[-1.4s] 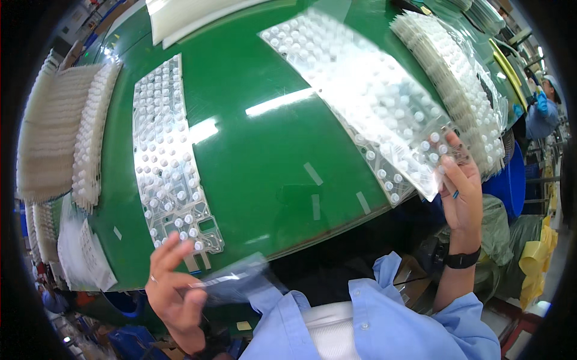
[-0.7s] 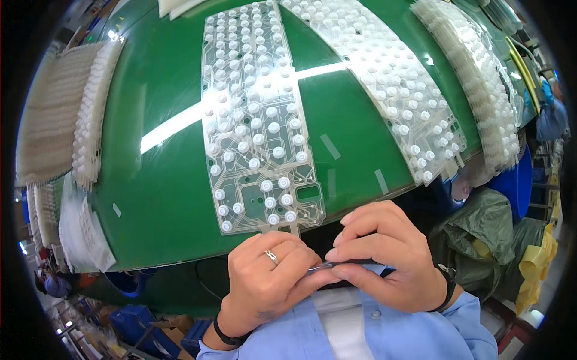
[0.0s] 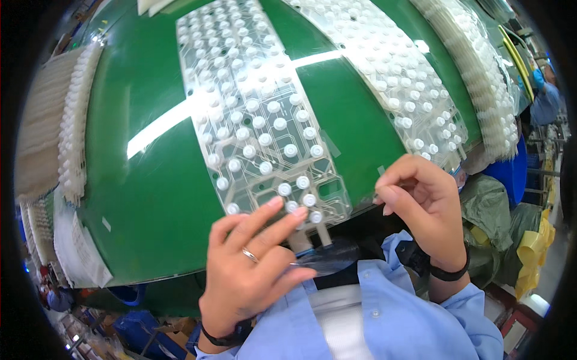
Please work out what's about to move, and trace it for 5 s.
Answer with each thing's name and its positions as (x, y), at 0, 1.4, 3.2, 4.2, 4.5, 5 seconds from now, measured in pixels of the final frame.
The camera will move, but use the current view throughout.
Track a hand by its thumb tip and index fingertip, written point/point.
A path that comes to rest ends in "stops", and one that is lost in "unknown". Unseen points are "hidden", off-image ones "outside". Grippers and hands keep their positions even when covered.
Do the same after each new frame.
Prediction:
clear keyboard membrane with white domes: (252, 112) (258, 115) (263, 133) (262, 136) (262, 137) (258, 117)
small clear backing film: (326, 258) (342, 264) (349, 251) (349, 252) (351, 251) (329, 262)
left hand: (311, 275)/(277, 266) (329, 280)/(292, 276) (338, 274)/(308, 270) (335, 272)/(307, 271) (337, 274)/(308, 268) (310, 283)/(281, 279)
right hand: (384, 193)/(380, 187) (353, 171)/(352, 168) (370, 192)/(367, 188) (366, 192)/(364, 188) (363, 194)/(363, 189) (369, 233)/(375, 233)

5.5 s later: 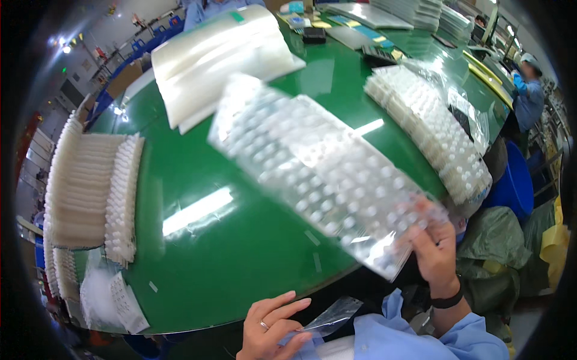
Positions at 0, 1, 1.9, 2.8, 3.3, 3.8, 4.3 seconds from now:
clear keyboard membrane with white domes: (320, 175) (352, 185) (417, 114) hidden hidden hidden hidden
clear keyboard membrane with white domes: (359, 190) (356, 184) (415, 117) hidden hidden hidden hidden
small clear backing film: (332, 317) (385, 291) (91, 272) hidden hidden hidden hidden
clear keyboard membrane with white domes: hidden hidden hidden (125, 191) (118, 194) (250, 225) (267, 217)
clear keyboard membrane with white domes: hidden hidden hidden hidden hidden (259, 221) (273, 214)
clear keyboard membrane with white domes: hidden hidden hidden hidden hidden (252, 225) (269, 216)
left hand: (312, 335)/(299, 331) (355, 297)/(348, 287) (103, 285)/(89, 275) (135, 250)/(121, 233) (116, 232)/(116, 231) (252, 314)/(237, 295) (267, 332)/(269, 312)
right hand: (411, 231)/(406, 199) (419, 238)/(418, 220) (479, 188)/(481, 162) (352, 251)/(343, 240) (345, 246)/(335, 237) (310, 289)/(296, 270) (278, 316)/(272, 266)

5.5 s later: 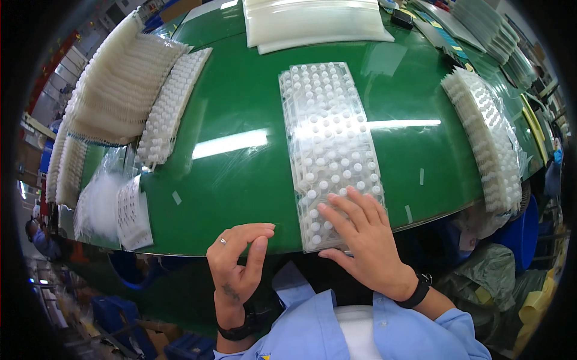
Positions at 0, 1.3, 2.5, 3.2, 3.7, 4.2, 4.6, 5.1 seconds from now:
clear keyboard membrane with white domes: (332, 148) (329, 167) (388, 127) (390, 141) (390, 141) (390, 141) (390, 141) (390, 149)
clear keyboard membrane with white domes: (332, 150) (331, 139) stops
clear keyboard membrane with white domes: (328, 151) (272, 147) (256, 145) stops
small clear film with metal dots: (133, 211) (133, 211) (133, 211) (363, 232) (397, 272) (399, 275) (422, 256) (426, 252)
left hand: (262, 236)/(267, 233) (292, 246)/(288, 226) (207, 218)/(199, 200) (364, 271)/(352, 247) (375, 257)/(386, 241) (387, 269)/(378, 263) (395, 260)/(391, 255) (417, 253)/(410, 245)
right hand: (327, 252)/(322, 213) (362, 212)/(356, 190) (395, 224)/(388, 206) (430, 251)/(394, 209) (415, 260)/(423, 226) (414, 268)/(414, 251) (436, 253)/(441, 243) (442, 205)/(441, 200)

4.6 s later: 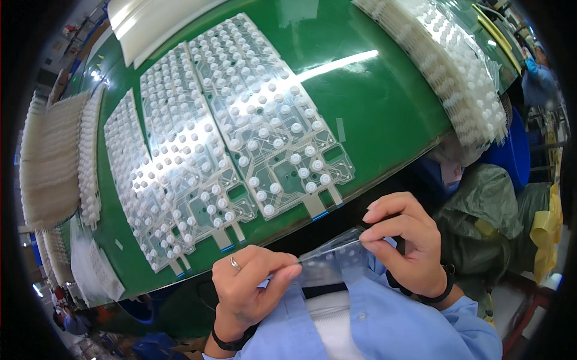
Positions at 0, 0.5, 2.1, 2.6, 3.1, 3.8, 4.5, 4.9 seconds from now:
small clear film with metal dots: (334, 259) (349, 242) (348, 242) (351, 241) (333, 245) (328, 241) (325, 252) (325, 249)
left hand: (299, 266)/(289, 263) (339, 245)/(324, 238) (334, 248)/(316, 242) (335, 246)/(317, 240) (307, 251)/(292, 250) (300, 244)/(283, 246) (308, 268)/(288, 266) (310, 268)/(289, 266)
right hand: (366, 245)/(365, 234) (364, 169)/(362, 162) (358, 173)/(354, 164) (357, 163)/(356, 145) (363, 253)/(358, 218) (386, 202)/(390, 191) (350, 151)/(351, 150) (350, 150)/(350, 148)

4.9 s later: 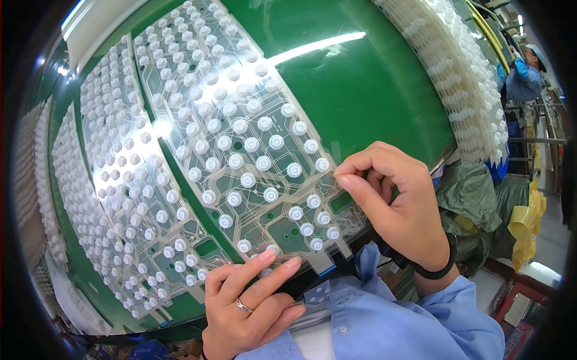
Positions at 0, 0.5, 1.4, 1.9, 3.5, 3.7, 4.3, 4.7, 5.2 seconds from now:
clear keyboard membrane with white domes: (239, 135) (238, 133) (234, 122) (231, 108) (231, 108) (231, 108) (285, 76) (310, 62) (341, 83)
clear keyboard membrane with white domes: (131, 169) (131, 169) (131, 169) (131, 169) (131, 169) (131, 169) (113, 173) (94, 189) (94, 189)
small clear film with metal dots: (320, 295) (321, 293) (322, 293) (318, 293) (319, 286) (319, 286) (260, 311) (249, 320) (241, 321)
left hand: (302, 307)/(279, 308) (302, 307)/(278, 305) (300, 283)/(285, 285) (302, 279)/(287, 279) (301, 270)/(284, 269) (304, 271)/(288, 270) (218, 296)/(209, 294) (212, 303)/(203, 301) (203, 300)/(195, 296)

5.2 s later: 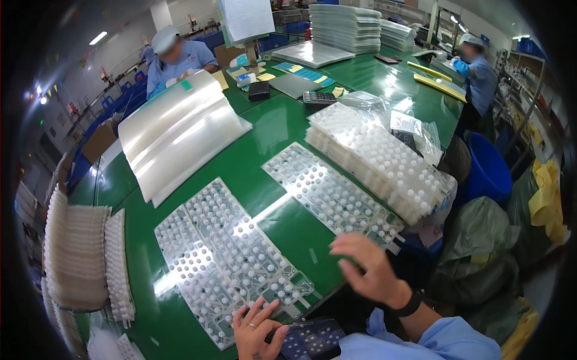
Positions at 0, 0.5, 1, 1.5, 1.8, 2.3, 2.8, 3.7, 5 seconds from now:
clear keyboard membrane with white domes: (242, 247) (242, 247) (242, 247) (242, 247) (242, 247) (242, 247) (242, 247) (255, 266) (257, 271)
small clear film with metal dots: (311, 339) (306, 331) hidden hidden hidden hidden (307, 356) (333, 329) (331, 324)
left hand: (285, 327)/(278, 328) (273, 330)/(267, 328) (268, 333)/(264, 331) (270, 331)/(265, 330) (270, 331)/(265, 330) (265, 336)/(263, 333) (289, 346)/(281, 346) (316, 334)/(306, 334) (320, 335)/(307, 335)
right hand: (340, 266)/(333, 252) (288, 311)/(276, 298) (289, 316)/(283, 307) (287, 314)/(280, 305) (288, 312)/(282, 304) (284, 340)/(277, 330) (308, 340)/(301, 328) (318, 283)/(316, 281) (318, 286)/(314, 283)

